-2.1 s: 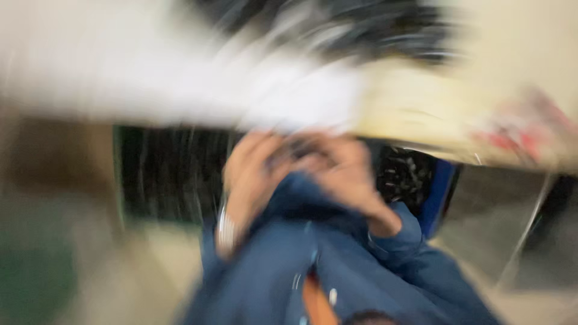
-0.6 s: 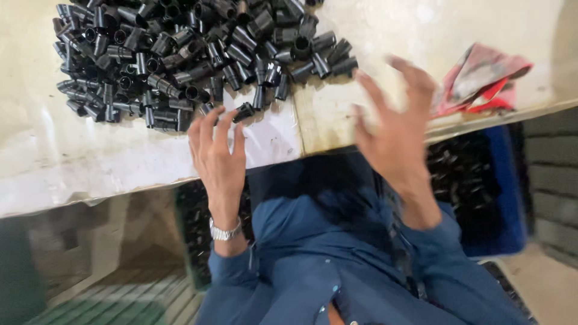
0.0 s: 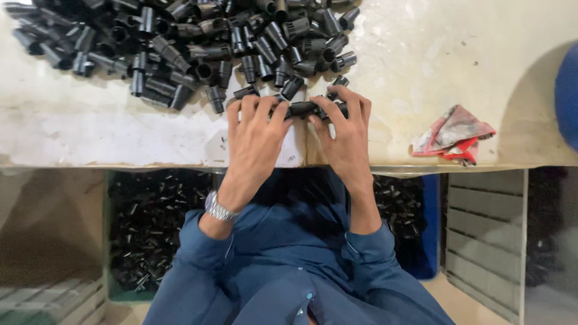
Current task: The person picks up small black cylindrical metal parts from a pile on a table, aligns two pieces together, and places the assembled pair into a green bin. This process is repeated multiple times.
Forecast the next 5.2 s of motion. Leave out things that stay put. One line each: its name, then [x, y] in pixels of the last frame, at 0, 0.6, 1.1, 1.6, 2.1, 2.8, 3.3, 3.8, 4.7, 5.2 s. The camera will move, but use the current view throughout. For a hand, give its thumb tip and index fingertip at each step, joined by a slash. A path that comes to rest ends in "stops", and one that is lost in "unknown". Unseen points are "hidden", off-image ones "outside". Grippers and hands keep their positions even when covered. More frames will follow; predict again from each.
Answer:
black cylindrical part: [300, 109] [270, 136] [286, 135] [286, 138] [279, 140] [294, 173] [295, 156] [291, 154] [320, 178] [343, 173]
black cylindrical part: [332, 110] [315, 129] [304, 143] [309, 142] [314, 148] [359, 196] hidden hidden hidden hidden
left hand: [291, 123]/[285, 102] [263, 141]/[254, 121] [282, 151]/[275, 131] [283, 152]/[272, 121] [279, 156]/[271, 128] [299, 186]/[292, 161] [291, 166]/[290, 153] [283, 175]/[292, 164] [313, 192]/[307, 164] [291, 192]/[286, 164]
right hand: [311, 120]/[312, 98] [311, 139]/[316, 122] [300, 153]/[308, 134] [308, 151]/[305, 137] [321, 156]/[310, 144] [359, 205]/[360, 187] [562, 270]/[537, 259] [430, 222]/[423, 210] [317, 187]/[329, 165] [351, 173]/[364, 154]

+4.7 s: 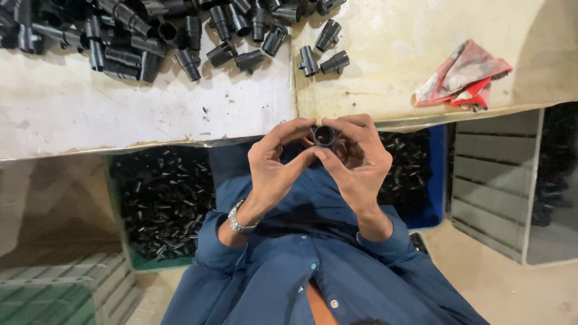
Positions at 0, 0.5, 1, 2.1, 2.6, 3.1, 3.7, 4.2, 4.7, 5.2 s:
black cylindrical part: [324, 135] [350, 126] hidden hidden hidden hidden hidden hidden hidden hidden
black cylindrical part: [309, 60] hidden hidden [276, 75] [267, 97] [265, 104] [263, 103] [268, 113] [271, 123] [272, 114]
black cylindrical part: [335, 62] hidden hidden [313, 79] [289, 98] [285, 100] [282, 100] [284, 107] [283, 120] [278, 115]
left hand: [318, 151]/[309, 121] [295, 153]/[286, 124] [253, 136]/[258, 127] [277, 82]/[263, 55] [272, 109]/[262, 81] [268, 114]/[250, 89] [267, 114]/[249, 88] [270, 119]/[253, 102] [272, 127]/[261, 106] [272, 133]/[257, 104]
right hand: [321, 145]/[333, 120] [358, 126]/[372, 103] outside [304, 91]/[309, 63] [281, 110]/[275, 67] [282, 115]/[288, 86] [282, 115]/[282, 82] [282, 119]/[281, 88] [283, 131]/[282, 104] [271, 135]/[273, 105]

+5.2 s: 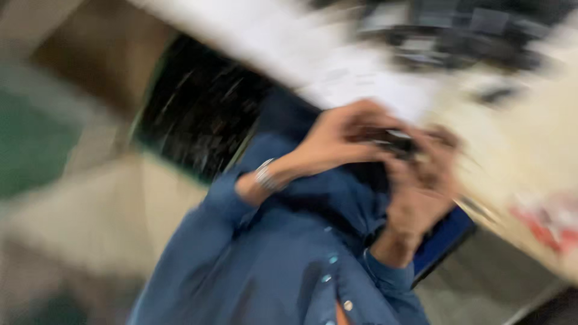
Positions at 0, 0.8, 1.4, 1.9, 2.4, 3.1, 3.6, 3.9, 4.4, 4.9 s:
black cylindrical part: [390, 137] [263, 119] [274, 116] [283, 114] [281, 112] [290, 121] [299, 133] [292, 128] [285, 110] [317, 95]
black cylindrical part: [404, 146] [286, 128] [292, 126] [302, 124] [301, 122] [310, 131] [320, 144] [312, 137] [307, 119] [341, 106]
left hand: [381, 155]/[391, 121] [275, 137]/[270, 108] [281, 136]/[280, 107] [292, 130]/[289, 104] [291, 130]/[288, 104] [301, 139]/[296, 111] [309, 151]/[303, 124] [302, 145]/[297, 118] [301, 125]/[289, 103] [326, 113]/[321, 81]
right hand: [384, 159]/[409, 135] outside/[396, 303] outside outside outside [495, 308]/outside outside outside [489, 140]/[515, 115] [488, 139]/[527, 107]

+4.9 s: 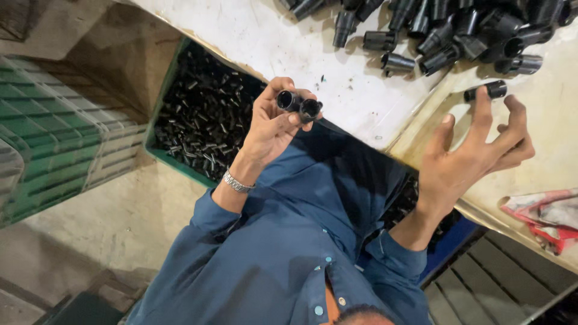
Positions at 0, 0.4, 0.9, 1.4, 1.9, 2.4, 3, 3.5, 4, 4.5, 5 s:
black cylindrical part: [288, 100] [274, 94] hidden hidden hidden hidden hidden hidden hidden hidden hidden
black cylindrical part: [310, 109] [292, 107] hidden hidden hidden hidden hidden hidden hidden hidden hidden
black cylindrical part: [343, 29] [343, 29] [343, 29] [335, 28] [315, 25] [361, 125] [369, 140] [337, 126] [346, 111] [389, 164] [409, 163]
black cylindrical part: [397, 63] [397, 63] [397, 63] [396, 80] [396, 87] [398, 144] [400, 154] [403, 193] hidden hidden hidden
left hand: [296, 116]/[292, 88] [277, 113]/[284, 81] [219, 106]/[193, 85] [344, 51]/[341, 13] [336, 44]/[324, 16] [358, 142]/[364, 107] [365, 150]/[386, 125] [344, 145]/[357, 119] [356, 133]/[372, 102] [389, 159]/[399, 120] [393, 158]/[417, 140]
right hand: [445, 134]/[471, 104] [450, 138]/[471, 103] [447, 134]/[463, 91] [381, 92]/[400, 62] [375, 103]/[400, 74] [383, 151]/[409, 129] [377, 162]/[417, 145] [390, 195]/[416, 179] outside [404, 185]/[428, 161] [408, 174]/[445, 165]

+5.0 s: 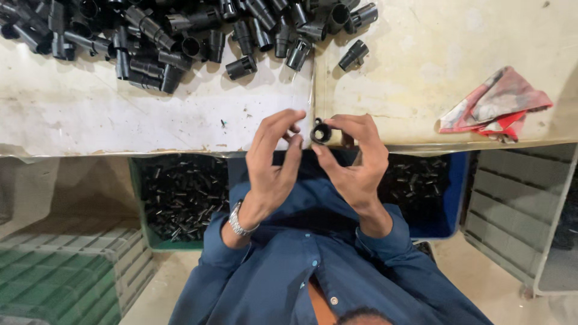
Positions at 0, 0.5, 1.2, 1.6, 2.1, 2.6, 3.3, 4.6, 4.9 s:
black cylindrical part: [321, 133] [312, 145] [313, 143] [311, 148] [322, 165] [301, 177] [147, 201] hidden hidden
black cylindrical part: [353, 55] [353, 55] [353, 55] [353, 55] [353, 55] [353, 55] [353, 55] [348, 79] [348, 81]
left hand: [296, 139]/[297, 116] [309, 162]/[304, 130] [294, 158]/[299, 133] [298, 158]/[296, 136] [310, 171]/[312, 156] [291, 188]/[290, 169] [154, 210]/[135, 197] [276, 62]/[276, 22] [274, 69]/[272, 48]
right hand: [315, 144]/[332, 121] [304, 155]/[326, 134] [307, 154]/[322, 131] [313, 159]/[322, 134] [315, 178]/[325, 154] [320, 186]/[321, 171] [354, 122]/[352, 116] [335, 85]/[346, 63] [337, 89]/[348, 66]

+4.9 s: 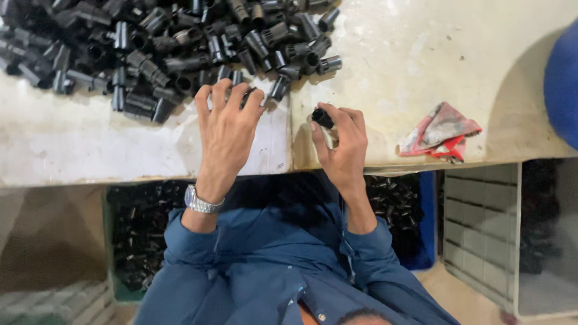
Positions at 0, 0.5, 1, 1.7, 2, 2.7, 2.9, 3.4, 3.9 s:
black cylindrical part: [322, 117] [295, 155] [293, 157] [255, 180] [167, 218] hidden hidden hidden hidden
black cylindrical part: [252, 96] [274, 148] [276, 151] [237, 172] [154, 229] hidden hidden hidden hidden
black cylindrical part: [221, 105] [221, 105] [221, 105] [221, 105] [221, 105] [232, 95] [235, 92] [244, 84] [238, 112]
black cylindrical part: [280, 88] [280, 88] [280, 88] [280, 88] [280, 88] [278, 86] [277, 86] [280, 100] [266, 119]
left hand: [261, 108]/[260, 91] [272, 158]/[271, 134] [279, 163]/[271, 136] [236, 184]/[242, 157] [175, 229]/[162, 204] [236, 115]/[230, 89] [236, 111]/[235, 97] [235, 104]/[232, 78] [248, 123]/[231, 103]
right hand: [314, 123]/[321, 105] [291, 164]/[298, 138] [294, 165]/[295, 142] [251, 192]/[249, 171] [231, 222]/[216, 204] [266, 126]/[258, 97] [271, 115]/[273, 97] [280, 112]/[271, 92] [263, 130]/[258, 107]

